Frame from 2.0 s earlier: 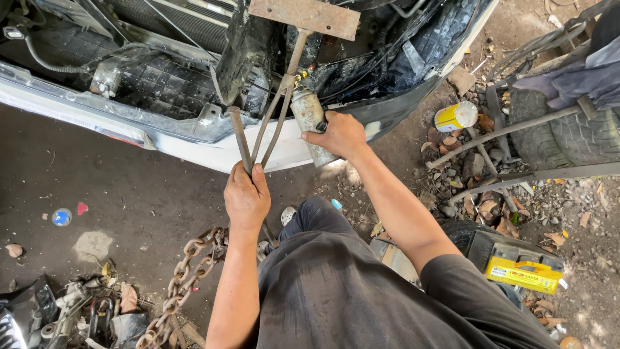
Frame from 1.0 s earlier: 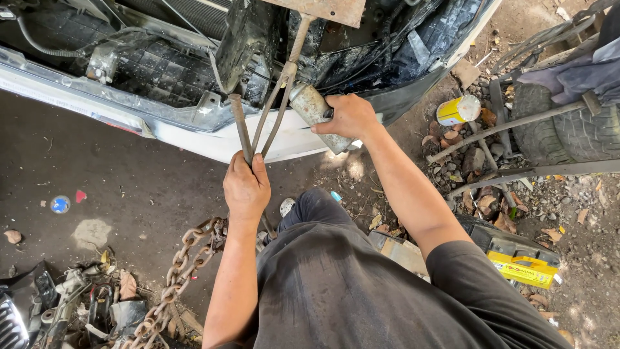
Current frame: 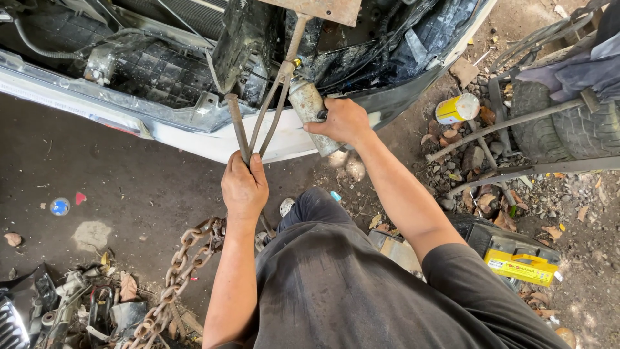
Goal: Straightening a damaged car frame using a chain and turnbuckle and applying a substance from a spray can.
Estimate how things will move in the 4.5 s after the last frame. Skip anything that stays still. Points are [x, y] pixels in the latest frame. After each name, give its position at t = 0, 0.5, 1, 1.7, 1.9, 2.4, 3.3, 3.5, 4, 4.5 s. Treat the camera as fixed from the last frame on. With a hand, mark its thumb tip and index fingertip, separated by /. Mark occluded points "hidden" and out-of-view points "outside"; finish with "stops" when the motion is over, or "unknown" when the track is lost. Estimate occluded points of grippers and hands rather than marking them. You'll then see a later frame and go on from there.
worn gas canister with brass torch nozzle: [312, 113] [314, 109] [314, 109] [299, 115] stops
rusty forked T-shaped tool and metal rod: [267, 104] [270, 100] [269, 101] [254, 110] stops
left hand: [255, 154]/[247, 153] [257, 150]/[250, 150] [256, 152]/[248, 150] [245, 163]/[238, 162] stops
right hand: [306, 131]/[331, 118] [306, 126]/[334, 116] [309, 126]/[333, 111] [293, 133]/[319, 119] stops

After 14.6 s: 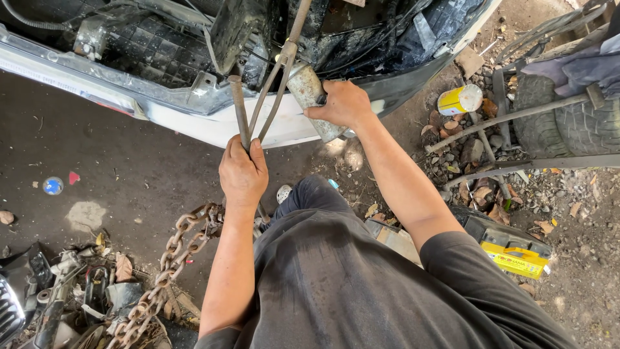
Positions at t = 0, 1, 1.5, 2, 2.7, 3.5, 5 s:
right hand: [307, 116]/[329, 100] [305, 116]/[328, 100] [298, 114]/[325, 104] [293, 112]/[323, 104] [301, 116]/[325, 100] [302, 116]/[325, 98] [297, 113]/[325, 104]

